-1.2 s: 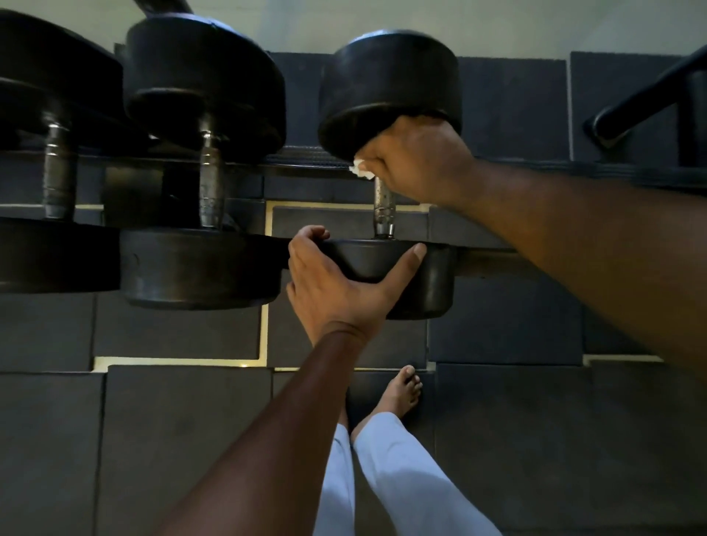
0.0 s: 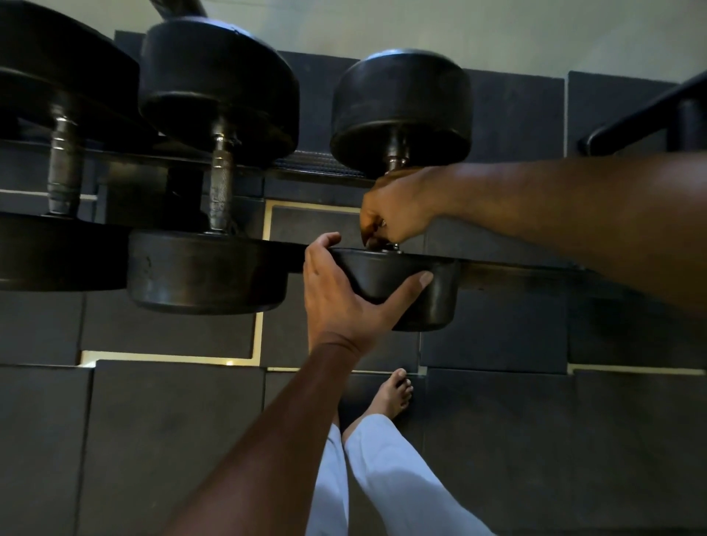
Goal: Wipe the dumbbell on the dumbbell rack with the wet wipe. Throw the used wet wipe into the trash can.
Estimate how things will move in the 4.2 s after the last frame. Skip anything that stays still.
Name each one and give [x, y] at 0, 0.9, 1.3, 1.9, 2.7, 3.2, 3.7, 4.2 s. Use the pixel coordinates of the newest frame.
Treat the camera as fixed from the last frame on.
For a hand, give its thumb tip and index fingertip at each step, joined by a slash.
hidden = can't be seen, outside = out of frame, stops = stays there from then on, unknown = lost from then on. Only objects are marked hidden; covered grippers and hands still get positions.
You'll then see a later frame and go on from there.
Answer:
left hand: [419, 277]/[341, 234] [334, 308]/[301, 237] unknown
right hand: [377, 239]/[368, 239] [501, 258]/[491, 238] unknown

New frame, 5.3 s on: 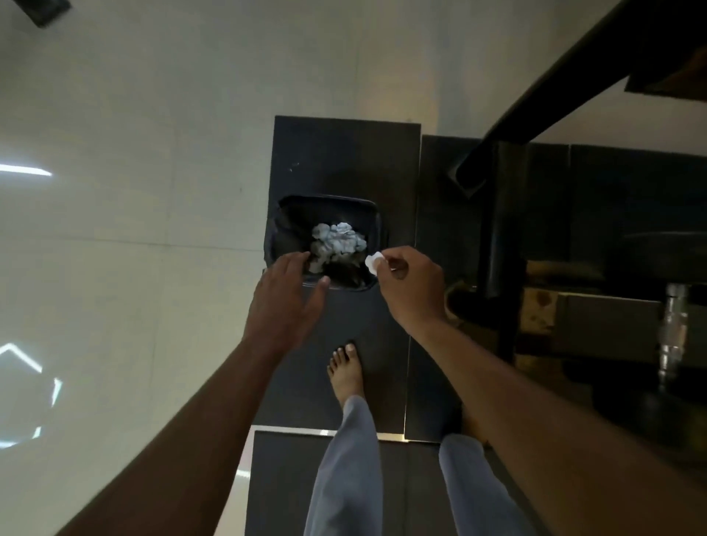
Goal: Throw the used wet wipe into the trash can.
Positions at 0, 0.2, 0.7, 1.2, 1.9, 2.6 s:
crumpled white wet wipe: [374, 262] [360, 248] hidden hidden hidden hidden
left hand: [325, 280]/[305, 257] [320, 265]/[305, 244] [341, 251]/[326, 230] [607, 185]/[560, 126] outside outside
right hand: [381, 260]/[379, 261] [368, 251]/[368, 245] [395, 250]/[393, 245] [655, 182]/[645, 177] outside outside

